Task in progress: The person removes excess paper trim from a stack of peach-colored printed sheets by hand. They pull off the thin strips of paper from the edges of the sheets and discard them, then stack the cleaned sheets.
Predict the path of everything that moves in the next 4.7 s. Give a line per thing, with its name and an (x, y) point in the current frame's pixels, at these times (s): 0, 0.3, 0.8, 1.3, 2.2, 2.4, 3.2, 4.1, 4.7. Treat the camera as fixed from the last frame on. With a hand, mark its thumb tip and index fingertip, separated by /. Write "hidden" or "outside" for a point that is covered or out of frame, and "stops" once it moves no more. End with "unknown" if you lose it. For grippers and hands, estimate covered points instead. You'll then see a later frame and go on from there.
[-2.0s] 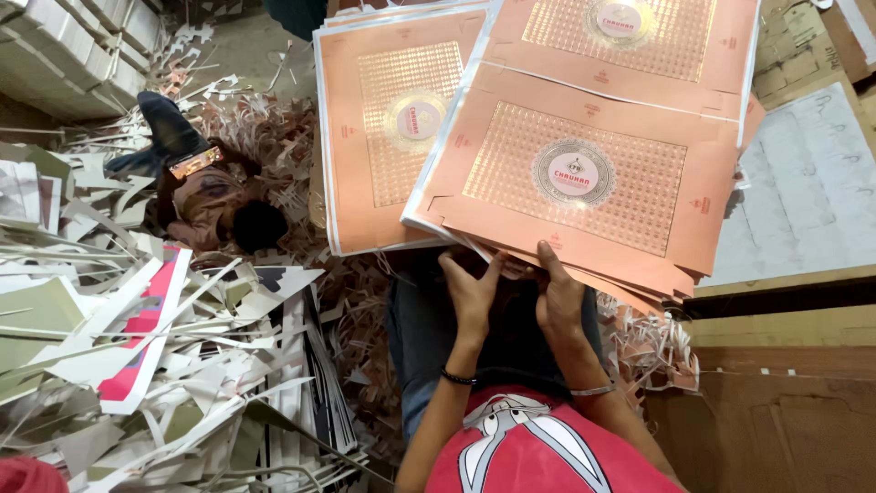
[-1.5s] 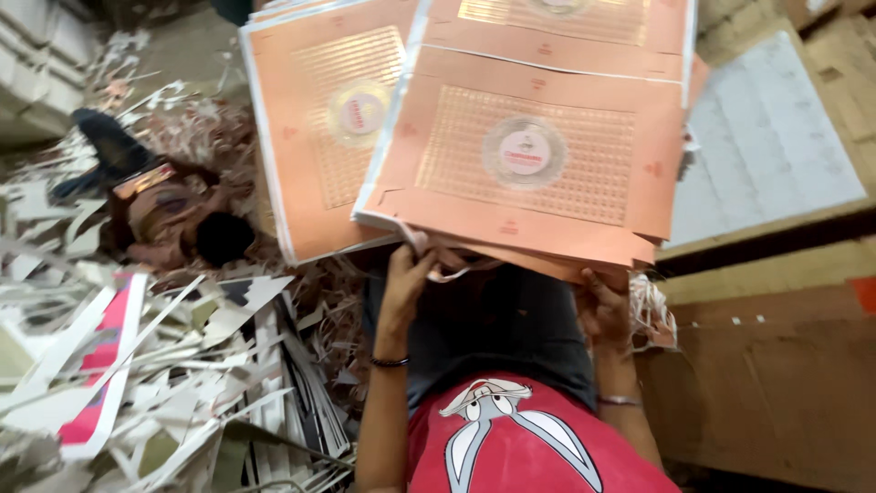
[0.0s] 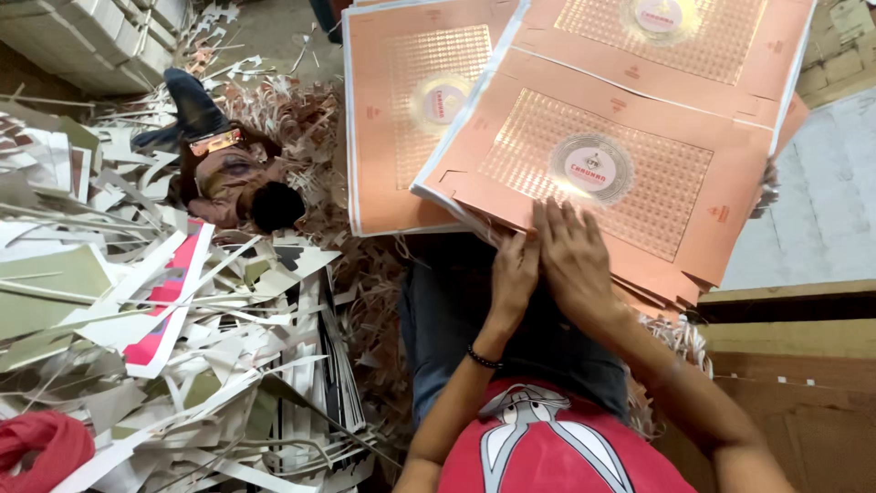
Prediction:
stack of peach printed sheets: (658, 21) (655, 26) (660, 20) (667, 12) (668, 15) (663, 16) (662, 15) (672, 18) (640, 9)
bunch of thin paper trim strips: (472, 223) (453, 209) (443, 180) (451, 195) (446, 192) (452, 175) (454, 173) (473, 180) (448, 184)
left hand: (538, 234)/(538, 236) (486, 234)/(470, 225) (471, 193)/(450, 187) (432, 198)/(443, 211) (409, 159)/(421, 143) (406, 148)/(425, 131) (532, 187)/(507, 167) (514, 199)/(509, 174) (502, 190)/(498, 176)
right hand: (553, 248)/(545, 202) (562, 217)/(557, 203) (467, 190)/(473, 159) (482, 187)/(477, 151) (491, 186)/(483, 156) (497, 183)/(496, 161) (503, 180)/(499, 156) (364, 103)/(382, 121) (460, 171)/(425, 130)

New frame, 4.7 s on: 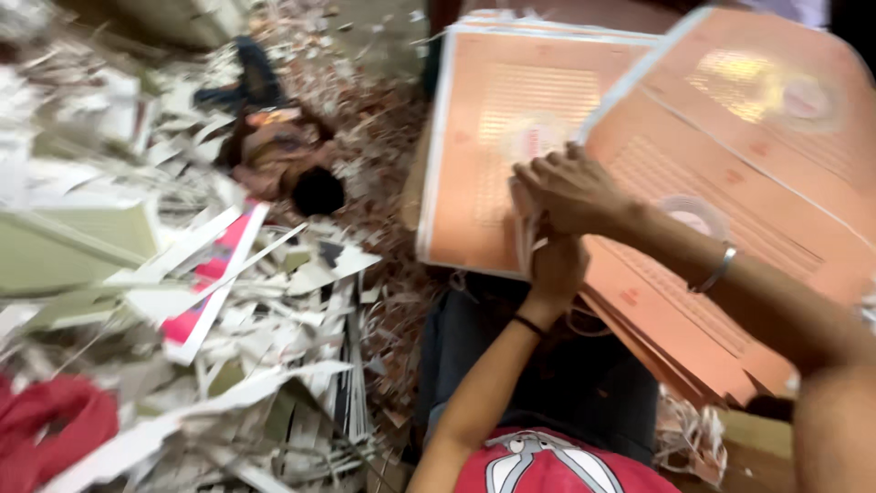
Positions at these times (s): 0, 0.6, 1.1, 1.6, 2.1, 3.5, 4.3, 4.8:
stack of peach printed sheets: (687, 233) (694, 245) (715, 246) (703, 259) (713, 247) (716, 248) (707, 243) (709, 251)
stack of peach printed sheets: (794, 99) (794, 108) (869, 128) (862, 142) outside (863, 150) outside outside
bunch of thin paper trim strips: (528, 219) (549, 216) (593, 226) (584, 205) (566, 204) (569, 184) (548, 175) (577, 173)
left hand: (580, 238)/(580, 223) (588, 237)/(586, 206) (624, 241)/(615, 215) (631, 241)/(612, 206) (611, 223)/(595, 205) (614, 197)/(601, 172) (566, 154)/(579, 162) (662, 177)/(634, 173)
right hand: (547, 211)/(523, 163) (553, 199)/(542, 168) (605, 215)/(605, 187) (604, 200)/(606, 157) (608, 206)/(613, 191) (612, 135)/(614, 131) (600, 182)/(601, 123) (675, 154)/(669, 117)

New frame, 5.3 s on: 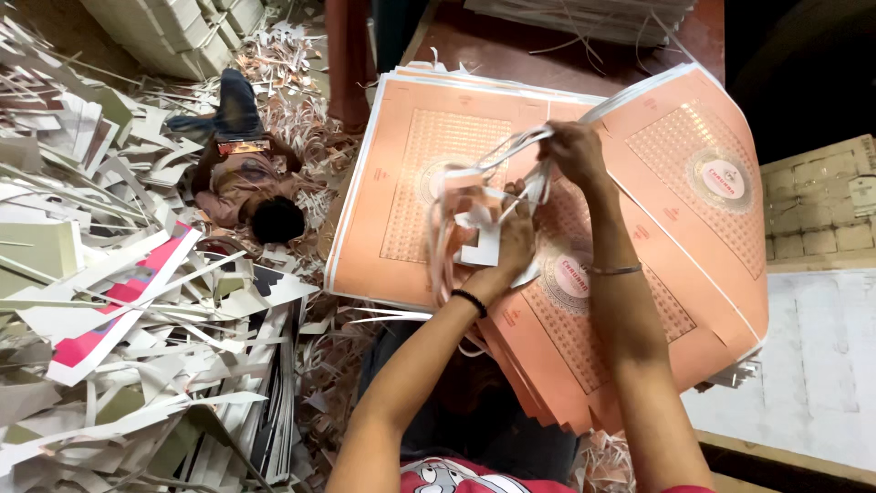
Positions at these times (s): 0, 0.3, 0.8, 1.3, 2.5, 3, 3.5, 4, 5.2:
stack of peach printed sheets: (572, 278) (574, 276) (580, 281) (580, 284) (581, 283) (590, 275) (582, 287) (572, 284) (622, 167)
stack of peach printed sheets: (716, 178) (720, 169) (728, 181) (730, 184) (721, 181) (732, 172) (735, 189) (724, 184) (766, 258)
bunch of thin paper trim strips: (479, 199) (527, 187) (497, 168) (518, 187) (495, 182) (491, 172) (509, 182) (468, 208) (606, 266)
left hand: (530, 211)/(528, 199) (526, 234)/(532, 218) (541, 166)/(541, 160) (539, 198)/(542, 181) (547, 195)/(548, 173) (557, 195)/(549, 179) (545, 182)/(541, 178) (483, 174)/(479, 159) (647, 378)/(650, 331)
right hand: (543, 134)/(537, 133) (604, 91)/(601, 102) (573, 169)/(566, 113) (578, 146)/(574, 139) (566, 164)/(562, 123) (552, 148)/(557, 145) (551, 119)/(548, 122) (690, 438)/(677, 415) (735, 308)/(717, 277)

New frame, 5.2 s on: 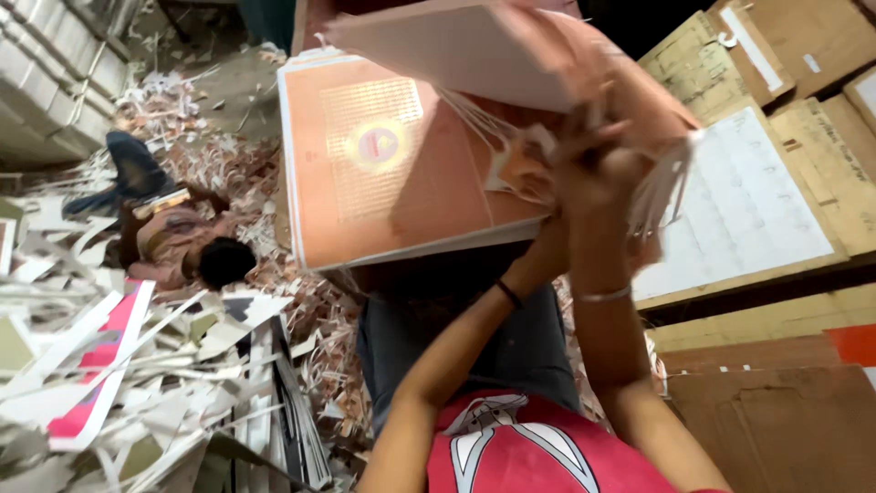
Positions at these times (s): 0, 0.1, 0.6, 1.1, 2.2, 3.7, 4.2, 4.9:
stack of peach printed sheets: (500, 62) (448, 120) (419, 157) (407, 121) (378, 145) (361, 143) (378, 193) (356, 151)
stack of peach printed sheets: (637, 96) (571, 74) (559, 86) (559, 73) (570, 124) stops
bunch of thin paper trim strips: (527, 162) (618, 217) (618, 217) (515, 233) (494, 247) (461, 241) (476, 228) (476, 228)
left hand: (593, 237)/(581, 197) (559, 257)/(552, 226) (482, 255)/(469, 223) (441, 174)/(446, 158) (493, 155)/(465, 173) (332, 153)/(342, 173) (411, 343)/(409, 339) (299, 226)/(315, 216)
right hand: (620, 128)/(597, 108) (532, 178)/(511, 170) (407, 246)/(382, 256) (487, 186)/(529, 150) (510, 240)/(497, 192) (492, 277)/(464, 227) (462, 248)/(451, 233) (454, 137)/(473, 88)

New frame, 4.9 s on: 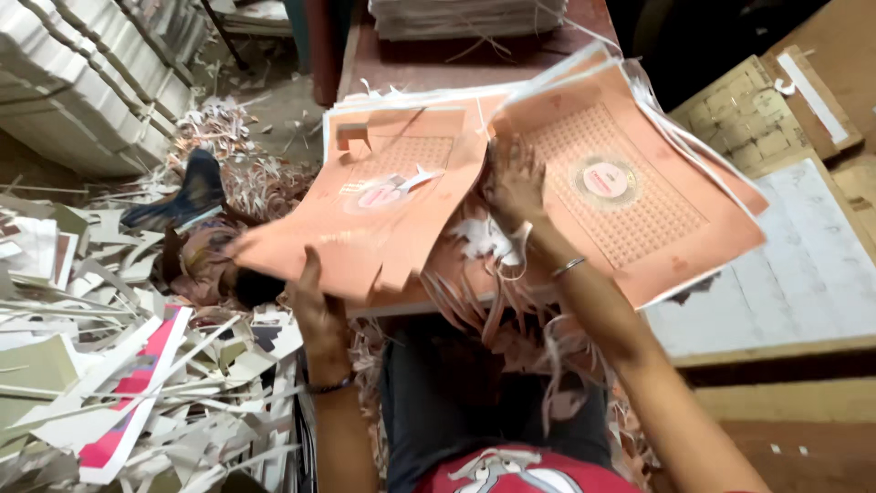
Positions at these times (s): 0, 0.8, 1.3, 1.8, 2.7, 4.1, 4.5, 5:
stack of peach printed sheets: (383, 194) (381, 147) (334, 134) (363, 152) (371, 116) (474, 242) (480, 237) (491, 238)
left hand: (324, 267)/(340, 255) (470, 166)/(451, 120) (380, 146)/(391, 141) (401, 170)/(411, 154) (366, 181)/(372, 154) (438, 313)/(456, 309) (472, 343)/(482, 359) outside
right hand: (480, 180)/(502, 135) (472, 124)/(474, 123) (459, 149)/(451, 138) (445, 148)/(442, 138) (441, 150)/(439, 126) (566, 315)/(555, 309) (565, 314)/(551, 302) (592, 306)/(573, 300)

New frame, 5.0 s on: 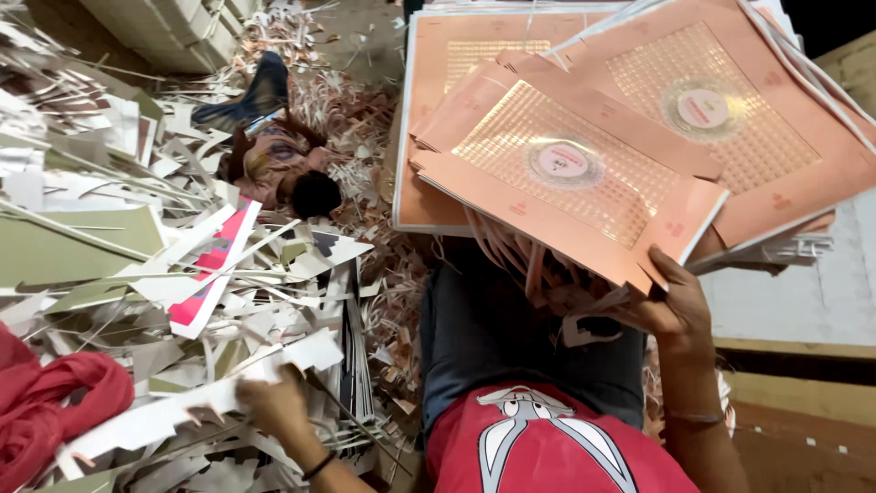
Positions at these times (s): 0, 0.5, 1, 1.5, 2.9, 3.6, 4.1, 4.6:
stack of peach printed sheets: (563, 163) (537, 190) (511, 185) (613, 252) (571, 175) (609, 87) (581, 96) (584, 120)
left hand: (262, 385)/(266, 385) (475, 248)/(486, 234) (454, 199)/(448, 170) (556, 198)/(591, 186) (445, 151)/(422, 138) (432, 89)/(420, 69) (441, 102)/(432, 71) (445, 109)/(443, 105)
right hand: (658, 248)/(637, 240) (668, 273)/(640, 256) (588, 297)/(574, 283) (701, 257)/(735, 174) (691, 184)/(700, 151) (817, 107)/(860, 76) (714, 125)/(740, 94) (717, 143)/(726, 123)

